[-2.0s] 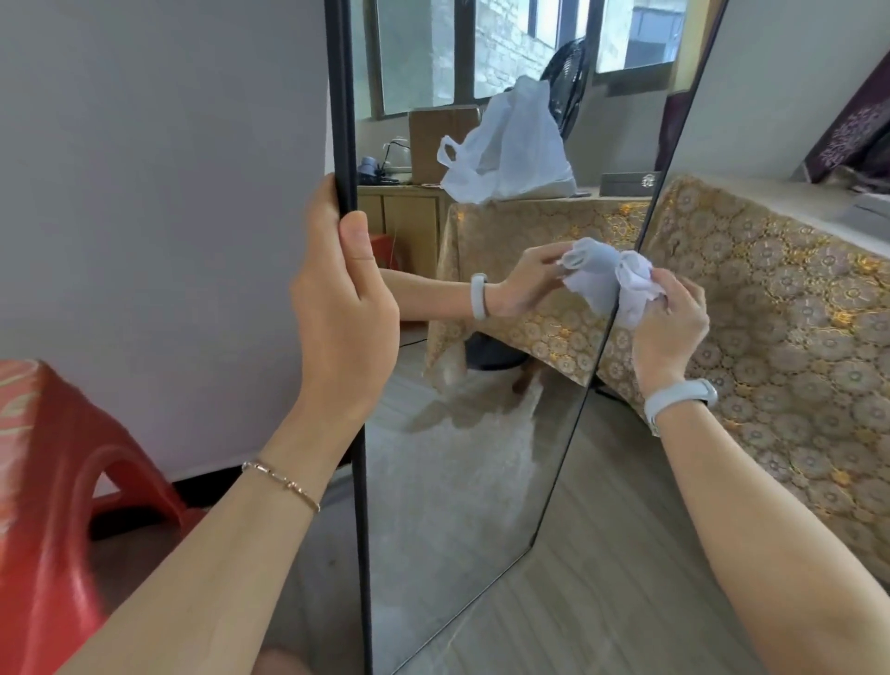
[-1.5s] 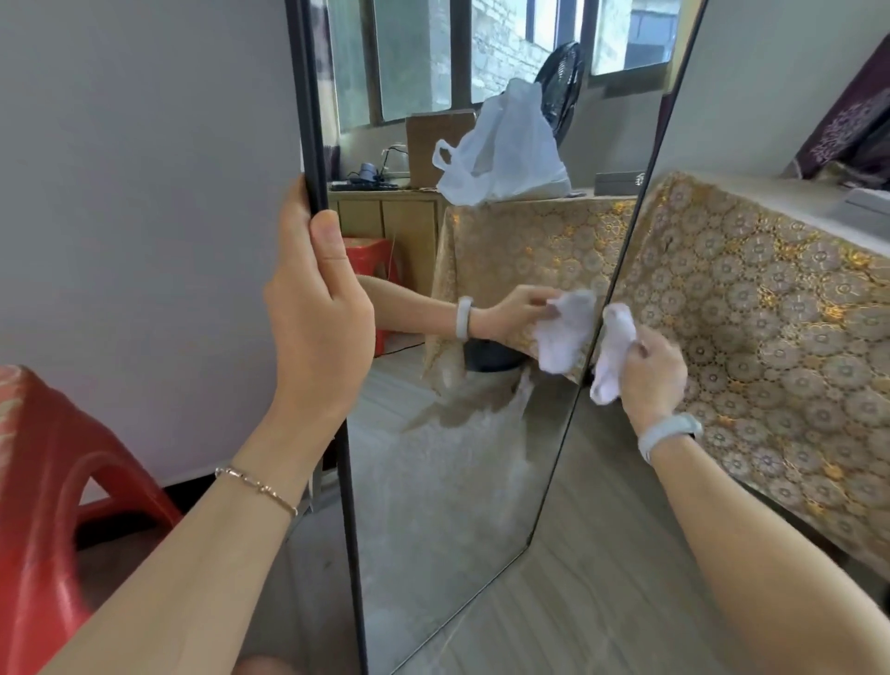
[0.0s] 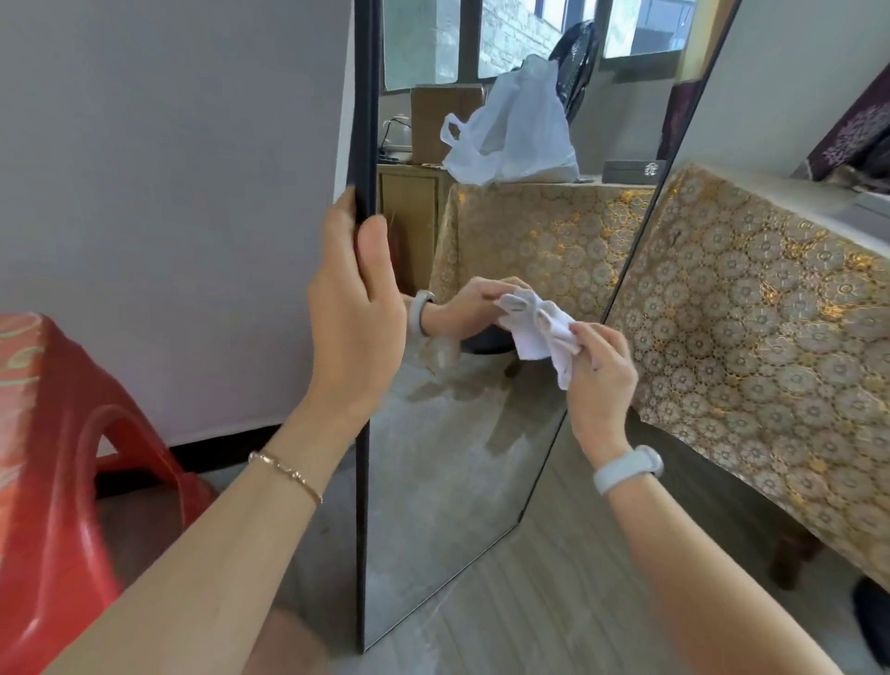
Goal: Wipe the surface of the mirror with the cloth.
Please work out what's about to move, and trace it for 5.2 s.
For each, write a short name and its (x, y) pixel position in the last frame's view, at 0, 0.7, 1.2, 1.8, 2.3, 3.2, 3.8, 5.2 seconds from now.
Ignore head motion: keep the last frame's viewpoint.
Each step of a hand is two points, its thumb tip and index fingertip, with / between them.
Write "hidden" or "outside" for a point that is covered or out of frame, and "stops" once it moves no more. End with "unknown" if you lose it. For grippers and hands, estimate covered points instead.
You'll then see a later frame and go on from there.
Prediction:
white cloth: (560, 341) (511, 346) (505, 429) (500, 479) (411, 488) (431, 482) (401, 591) (462, 577)
black-framed standing mirror: (501, 244) (495, 259) (489, 263) (486, 256) (493, 261) (474, 266) (420, 340) (438, 434)
left hand: (370, 222)/(368, 196) (372, 344)/(363, 307) (361, 344)/(358, 311) (359, 345)/(358, 314) (362, 340)/(353, 301) (339, 335)/(382, 400) (343, 413)/(354, 386) (360, 465)/(361, 491)
right hand: (576, 343)/(565, 326) (531, 362)/(518, 339) (527, 423)/(509, 406) (519, 460)/(497, 448) (437, 502)/(414, 496) (451, 462)/(429, 449) (415, 575)/(410, 565) (468, 569)/(454, 556)

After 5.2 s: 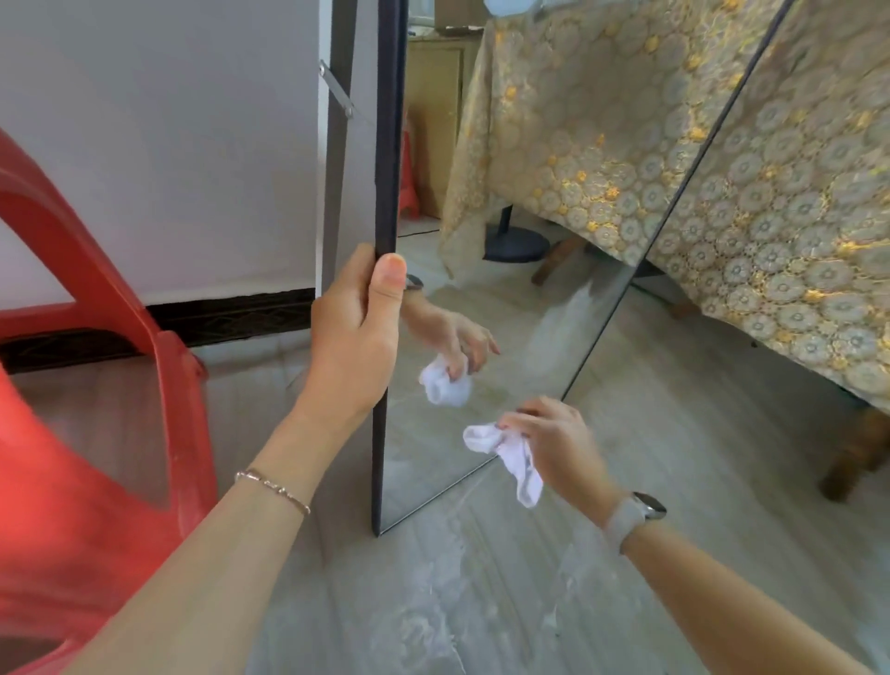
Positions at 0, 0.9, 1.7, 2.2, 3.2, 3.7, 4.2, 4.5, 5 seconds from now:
white cloth: (509, 454) (649, 292) (690, 247) (585, 417) (713, 176) (556, 432) (562, 490) (557, 469) (521, 444)
black-framed standing mirror: (521, 202) (530, 186) (526, 201) (517, 213) (531, 193) (535, 204) (526, 219) stops
left hand: (394, 249)/(394, 296) (393, 255)/(395, 299) (393, 255)/(402, 301) (388, 257)/(399, 304) (399, 264)/(402, 307) (401, 299)/(411, 309) (516, 445)/(538, 402) (551, 470)/(542, 437) (530, 428)/(512, 396)
right hand: (517, 444)/(497, 431) (684, 303)/(668, 278) (727, 260)/(713, 231) (612, 398)/(597, 389) (752, 188)/(724, 175) (579, 419)/(562, 412) (566, 440)/(555, 427) (562, 442)/(539, 432) (537, 406)/(511, 427)

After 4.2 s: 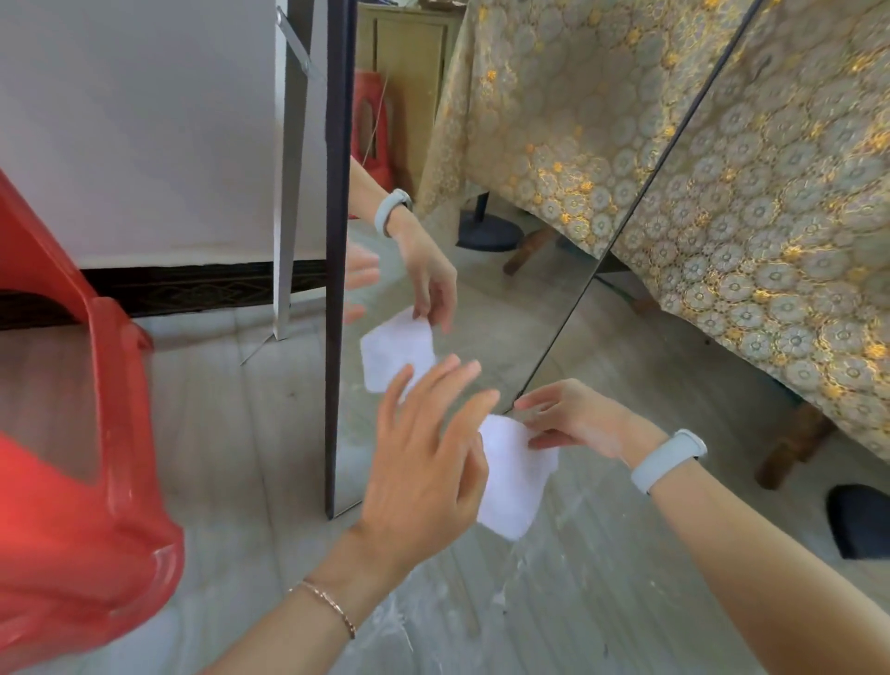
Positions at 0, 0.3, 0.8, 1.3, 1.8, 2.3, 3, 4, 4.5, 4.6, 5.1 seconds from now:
white cloth: (513, 473) (507, 452) (473, 425) (498, 393) (651, 219) (554, 372) (494, 424) (468, 373) (414, 407) (379, 409) (378, 496)
black-framed standing mirror: (487, 195) (487, 195) (487, 195) (487, 195) (487, 195) (478, 208) (471, 224) (474, 240) (466, 251) (463, 253) (465, 260)
left hand: (465, 425)/(488, 382) (500, 452)/(494, 419) (481, 409)/(465, 377) (482, 422)/(451, 360) (357, 419)/(311, 420) (339, 361)/(343, 376) (338, 361)/(345, 382) (341, 355)/(348, 358) (350, 355)/(357, 361) (353, 356)/(361, 368) (358, 347)/(352, 370)
right hand: (520, 424)/(511, 411) (515, 426)/(493, 415) (490, 388)/(464, 409) (503, 383)/(494, 384) (657, 221)/(681, 217) (558, 359)/(571, 358) (509, 412)/(494, 403) (470, 388)/(471, 360) (429, 425)/(422, 395) (388, 420)/(368, 405) (401, 513)/(379, 481)

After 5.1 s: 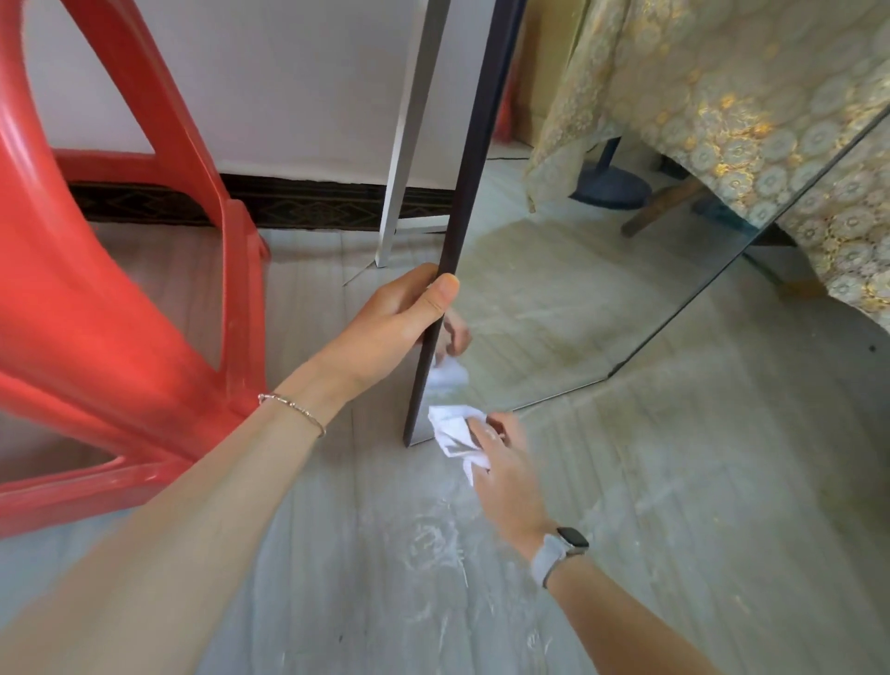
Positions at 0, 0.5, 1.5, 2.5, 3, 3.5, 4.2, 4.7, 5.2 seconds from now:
white cloth: (459, 436) (489, 445) (697, 310) (626, 385) (602, 390) (732, 271) (736, 291) (699, 290) (617, 370)
black-framed standing mirror: (619, 181) (605, 194) (592, 219) (574, 231) (571, 232) (593, 196) (604, 185) (572, 213) (553, 249)
left hand: (477, 269)/(459, 298) (458, 266)/(455, 288) (445, 280)/(457, 307) (447, 276)/(450, 301) (447, 284)/(455, 300) (449, 283)/(458, 302) (455, 284)/(461, 302) (450, 287)/(450, 316) (453, 288)/(452, 316)
right hand: (479, 458)/(463, 420) (501, 454)/(491, 431) (697, 329)/(708, 303) (654, 385)/(658, 376) (613, 390)/(614, 378) (746, 278)/(758, 249) (757, 308)/(762, 281) (671, 313)/(705, 288) (616, 378)/(640, 367)

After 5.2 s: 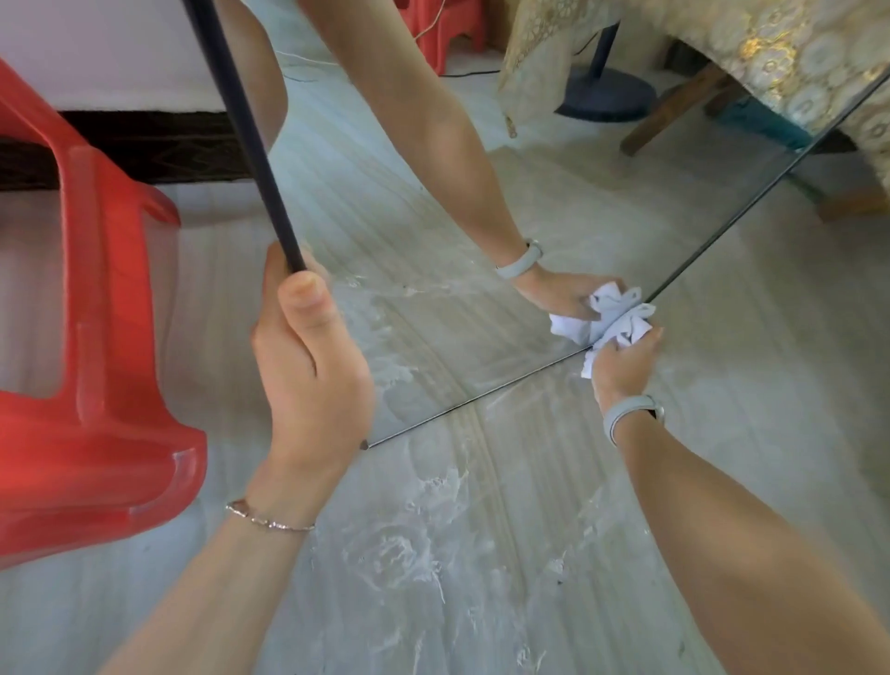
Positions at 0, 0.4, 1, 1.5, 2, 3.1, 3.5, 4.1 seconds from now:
white cloth: (622, 331) (515, 382) (550, 366) (360, 466) (429, 455) (410, 486) (592, 383) (434, 436)
black-framed standing mirror: (508, 181) (506, 174) (534, 156) (555, 165) (557, 153) (561, 156) (561, 156) (560, 145)
left hand: (301, 272)/(333, 311) (303, 272)/(339, 310) (295, 271)/(337, 308) (305, 250)/(338, 289) (301, 260)/(354, 284) (404, 491)/(392, 466) (356, 404)/(343, 351) (341, 369)/(362, 360)
right hand: (621, 342)/(651, 326) (517, 408)/(516, 370) (539, 384)/(552, 351) (364, 493)/(346, 464) (444, 439)/(432, 424) (416, 470)/(396, 467) (596, 367)/(609, 365) (454, 434)/(441, 398)

